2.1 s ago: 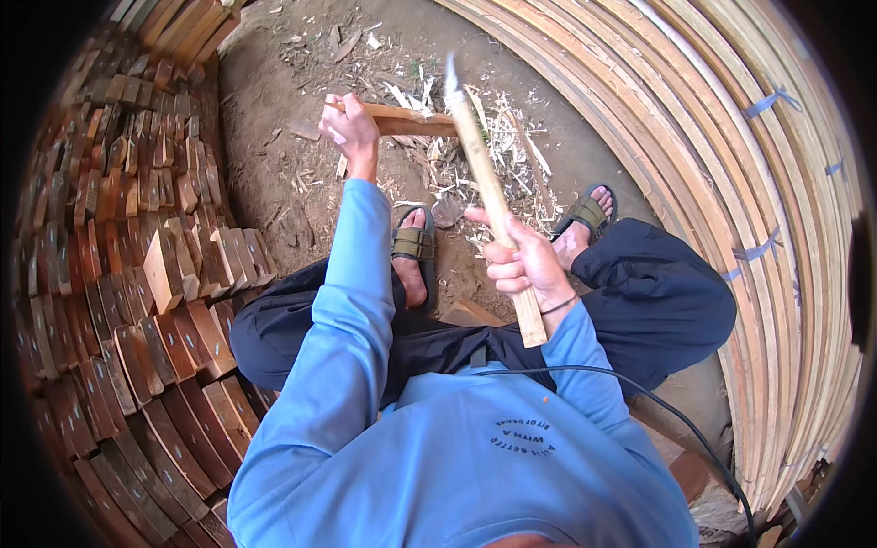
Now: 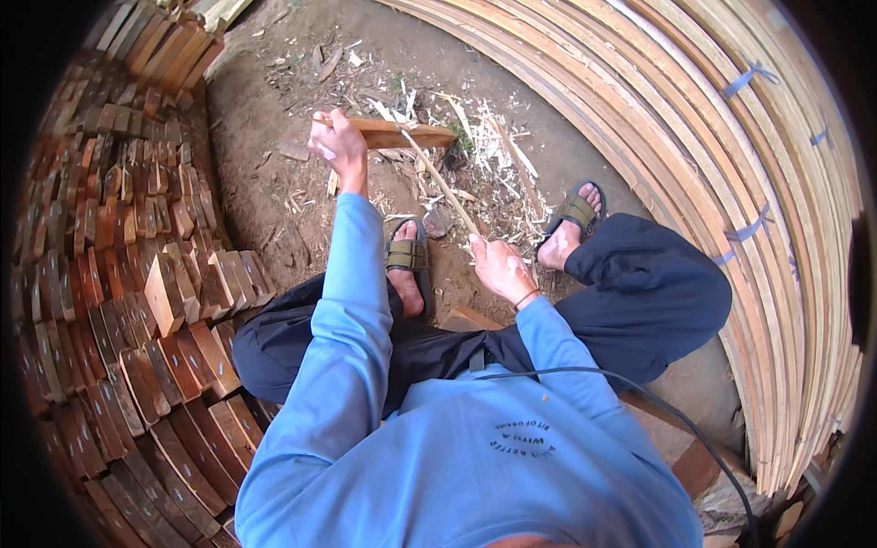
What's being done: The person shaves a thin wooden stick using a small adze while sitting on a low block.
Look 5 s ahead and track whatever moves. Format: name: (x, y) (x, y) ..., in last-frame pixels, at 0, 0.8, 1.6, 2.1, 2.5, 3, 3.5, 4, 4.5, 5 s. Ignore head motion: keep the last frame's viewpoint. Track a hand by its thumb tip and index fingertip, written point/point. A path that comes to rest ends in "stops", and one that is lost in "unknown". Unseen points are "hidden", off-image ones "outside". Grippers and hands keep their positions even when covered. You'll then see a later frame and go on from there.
long wooden-handled blade: (445, 190) (460, 194) (468, 190) (453, 190) (485, 156) (456, 196) (448, 187) (455, 160) (484, 152) (458, 194)
right hand: (474, 233)/(488, 258) (485, 228)/(489, 260) (494, 219)/(485, 257) (480, 236)/(489, 265) (515, 214)/(507, 259) (487, 229)/(491, 261) (478, 233)/(495, 264) (479, 221)/(485, 257) (503, 211)/(501, 254) (491, 234)/(497, 269)

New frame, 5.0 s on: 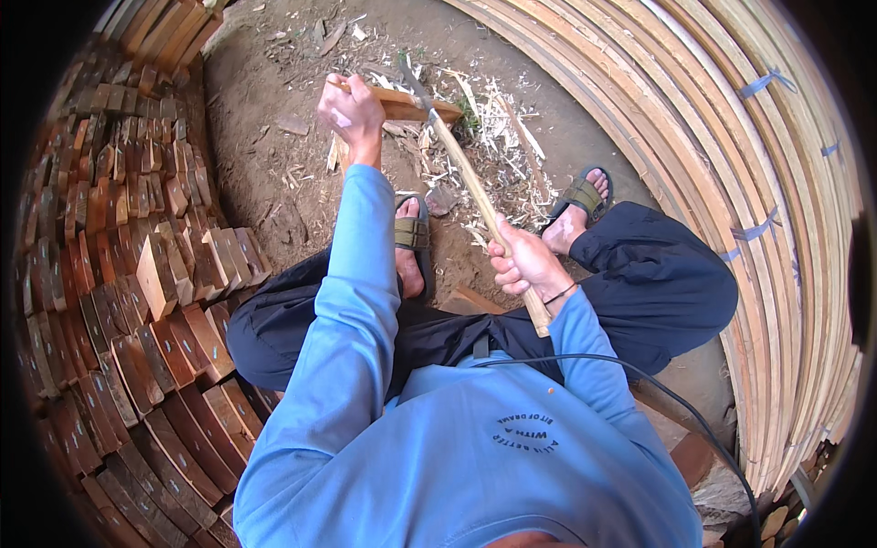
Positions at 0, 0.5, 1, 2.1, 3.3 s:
long wooden-handled blade: (467, 174) (468, 151) (528, 119) (467, 161) (493, 133)
left hand: (354, 78)/(354, 86) (338, 91)/(343, 98) stops
right hand: (499, 217)/(504, 253) (497, 214)/(507, 257) (532, 176)/(523, 214) (489, 223)/(499, 254) (503, 209)/(504, 248)

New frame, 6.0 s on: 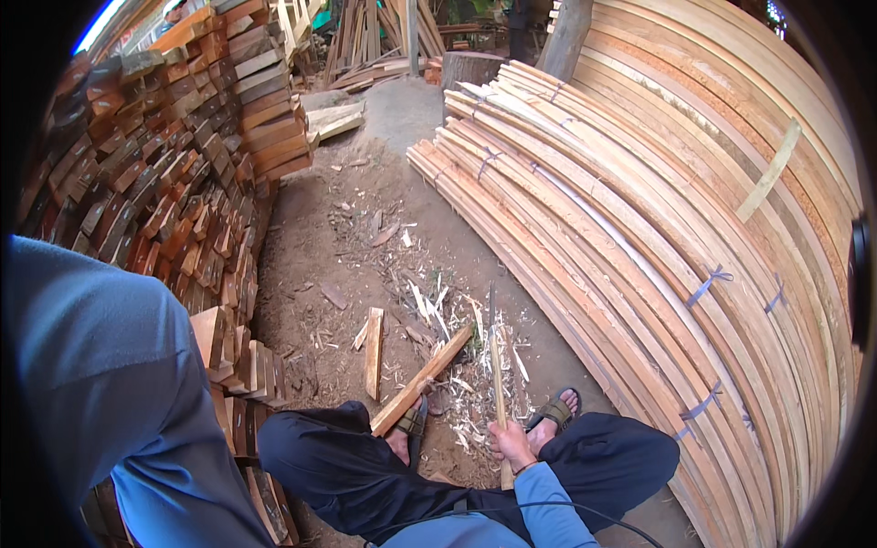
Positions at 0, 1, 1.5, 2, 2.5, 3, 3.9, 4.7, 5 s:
long wooden-handled blade: (497, 381) (495, 378) (489, 371) (493, 365) (506, 365) (509, 370) (490, 245) (488, 304) (539, 313)
brown wooden stake with pointed tip: (421, 382) (421, 382) (421, 382) (421, 382) (442, 364) (438, 361) hidden (442, 320) (457, 328)
right hand: (487, 428)/(494, 430) (489, 423)/(493, 427) (483, 425)/(488, 429) (485, 419)/(488, 422) (495, 419)/(499, 421) (489, 418)/(491, 422) (514, 333)/(518, 286) (519, 357)/(530, 319) (533, 349)/(548, 343)

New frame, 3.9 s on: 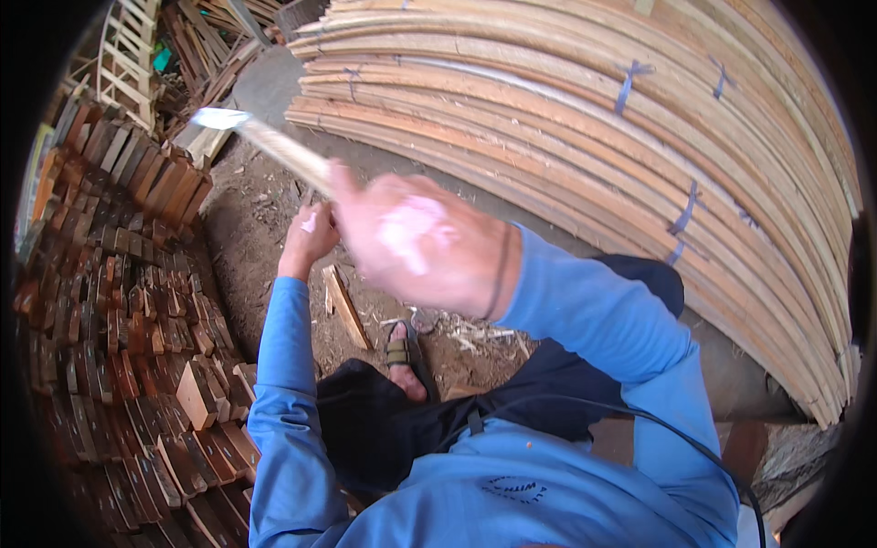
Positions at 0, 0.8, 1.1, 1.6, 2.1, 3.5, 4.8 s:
long wooden-handled blade: (308, 164) (347, 217) (455, 190) (455, 275) (434, 293) (429, 286) (439, 272)
brown wooden stake with pointed tip: hidden (362, 246) (386, 245) (369, 250) (369, 251) (368, 242) (364, 251)
left hand: (347, 219)/(342, 217) (346, 217)/(338, 218) (332, 219)/(334, 223) (324, 217)/(321, 224) (328, 229)/(326, 232) (341, 214)/(338, 221) (331, 228)/(328, 240)
right hand: (383, 232)/(365, 183) (407, 253)/(399, 208) (468, 228)/(483, 215) (475, 308)/(477, 313) (473, 339)/(480, 337) (469, 338)/(479, 340) (468, 325)/(476, 344)

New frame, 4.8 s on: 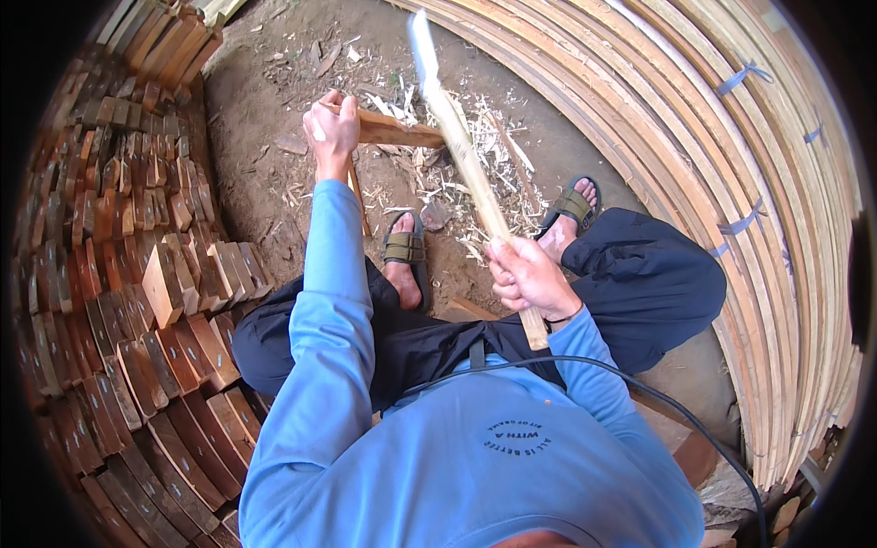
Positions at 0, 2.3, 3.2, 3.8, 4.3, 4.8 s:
long wooden-handled blade: (473, 174) (496, 181) (488, 167) (475, 175) (454, 199) (457, 192)
brown wooden stake with pointed tip: (388, 130) (432, 74) (432, 74) (395, 106) (382, 120) (388, 122)
right hand: (494, 245)/(497, 269) (514, 242)/(522, 249) (509, 229)/(519, 237) (496, 231)/(499, 248) (485, 255)/(489, 270) (487, 249)/(497, 266)

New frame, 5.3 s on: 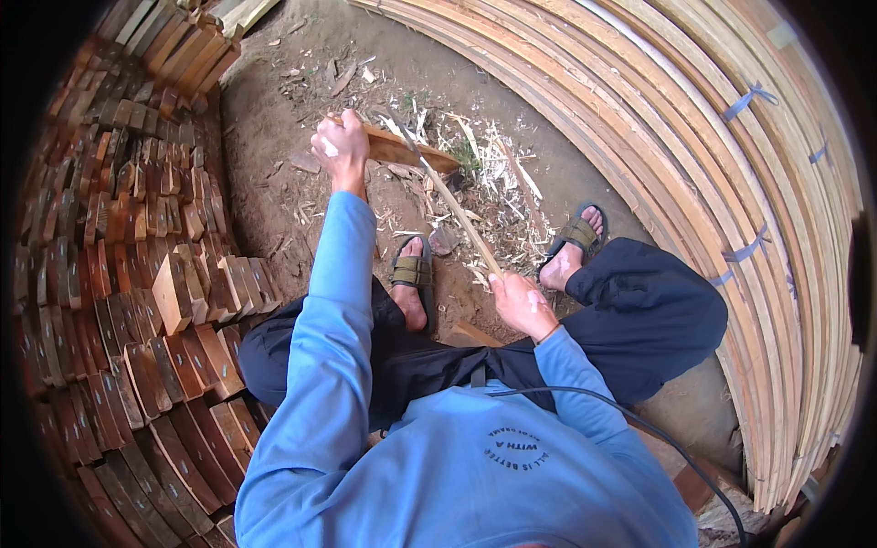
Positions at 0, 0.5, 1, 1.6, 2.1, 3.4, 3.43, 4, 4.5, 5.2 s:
long wooden-handled blade: (462, 218) (465, 224) (464, 220) (464, 207) (494, 171) (462, 215) (461, 213) (499, 157) (465, 217) (464, 231)
left hand: (349, 111)/(345, 121) (352, 108)/(349, 120) (349, 112)/(345, 123) (353, 111)/(348, 122) (352, 115)/(348, 126) (356, 113)/(353, 123) (356, 113)/(354, 122) (349, 117)/(346, 125) (368, 110)/(361, 117) (350, 117)/(349, 126)
right hand: (493, 275)/(504, 290) (492, 281)/(503, 294) (494, 275)/(504, 285) (495, 269)/(494, 280) (512, 249)/(514, 270) (490, 274)/(502, 292) (492, 273)/(504, 290) (505, 250)/(511, 268) (494, 280)/(501, 300) (491, 289)/(501, 301)

